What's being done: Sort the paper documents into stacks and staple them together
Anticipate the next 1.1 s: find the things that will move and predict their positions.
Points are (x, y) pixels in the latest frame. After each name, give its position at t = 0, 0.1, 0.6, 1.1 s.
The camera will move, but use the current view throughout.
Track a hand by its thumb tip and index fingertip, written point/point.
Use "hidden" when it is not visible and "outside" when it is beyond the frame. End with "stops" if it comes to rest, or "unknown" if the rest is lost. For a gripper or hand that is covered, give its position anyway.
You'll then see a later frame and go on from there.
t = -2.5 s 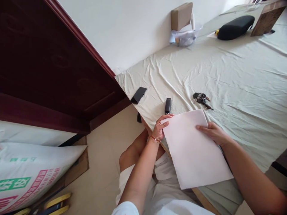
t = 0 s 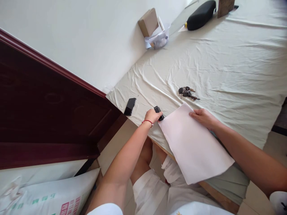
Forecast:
left hand: (162, 113)/(160, 117) (162, 112)/(159, 117) (160, 104)/(161, 102) (164, 106)/(163, 103)

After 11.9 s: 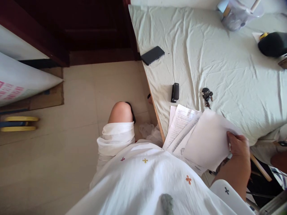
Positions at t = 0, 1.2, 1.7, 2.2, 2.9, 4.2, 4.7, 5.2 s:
stack of white paper sheets: (202, 140) (191, 135) (188, 132) (185, 133) (184, 131) (187, 139) (176, 125) (171, 124)
right hand: (226, 132)/(230, 138) (206, 123)/(207, 121) (208, 120)/(214, 116) (203, 127)/(205, 126) (198, 133)/(199, 134) (196, 133)/(194, 123) (192, 120)/(188, 121) (194, 117)/(195, 113)

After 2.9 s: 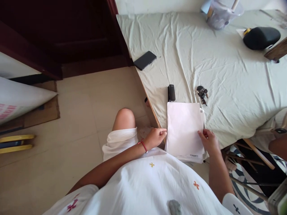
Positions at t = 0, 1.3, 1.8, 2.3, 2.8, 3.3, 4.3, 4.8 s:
stack of white paper sheets: (185, 131) (188, 139) (176, 126) (171, 125) (173, 130) (173, 132) (172, 125) (178, 126)
left hand: (166, 133)/(169, 132) (173, 113)/(174, 109) (168, 118)/(168, 118) (162, 111)/(164, 112) (166, 112)/(167, 110) (169, 114)/(166, 117) (159, 100)/(157, 100) (164, 99)/(165, 99)
right hand: (198, 131)/(200, 132) (196, 131)/(193, 122) (191, 119)/(187, 120) (192, 115)/(193, 111) (168, 102)/(164, 100) (159, 104)/(158, 105) (183, 116)/(181, 119) (188, 118)/(187, 121)

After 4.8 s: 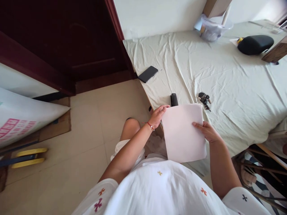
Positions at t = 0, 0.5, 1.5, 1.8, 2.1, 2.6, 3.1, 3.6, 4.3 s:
stack of white paper sheets: (184, 133) (183, 136) (182, 136) (183, 134) (186, 133) (189, 134) (189, 134) (191, 135) (192, 135)
left hand: (168, 107)/(169, 107) (169, 110)/(170, 111) (168, 110)/(170, 111) (165, 110)/(168, 110) (166, 111)/(167, 111) (168, 113)/(171, 113) stops
right hand: (192, 124)/(192, 128) (192, 109)/(190, 102) (196, 111)/(195, 113) (190, 124)/(189, 126) (192, 122)/(192, 124) (196, 119)/(197, 125) (198, 118)/(198, 126) (199, 120)/(200, 127) (197, 121)/(199, 125)

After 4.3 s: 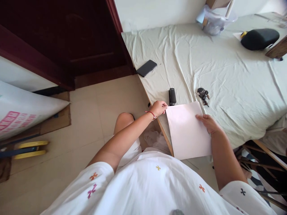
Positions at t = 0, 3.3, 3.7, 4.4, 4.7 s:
stack of white paper sheets: (188, 130) (187, 132) (179, 122) stops
black stapler: (172, 96) (172, 88) stops
left hand: (167, 108)/(167, 109) (172, 94)/(177, 89) (164, 79)/(167, 84) (171, 98)/(168, 99) (167, 101)/(169, 101)
right hand: (194, 116)/(196, 120) (194, 119)/(196, 122) (191, 111)/(190, 115) (191, 113)/(192, 112) (194, 110)/(194, 114)

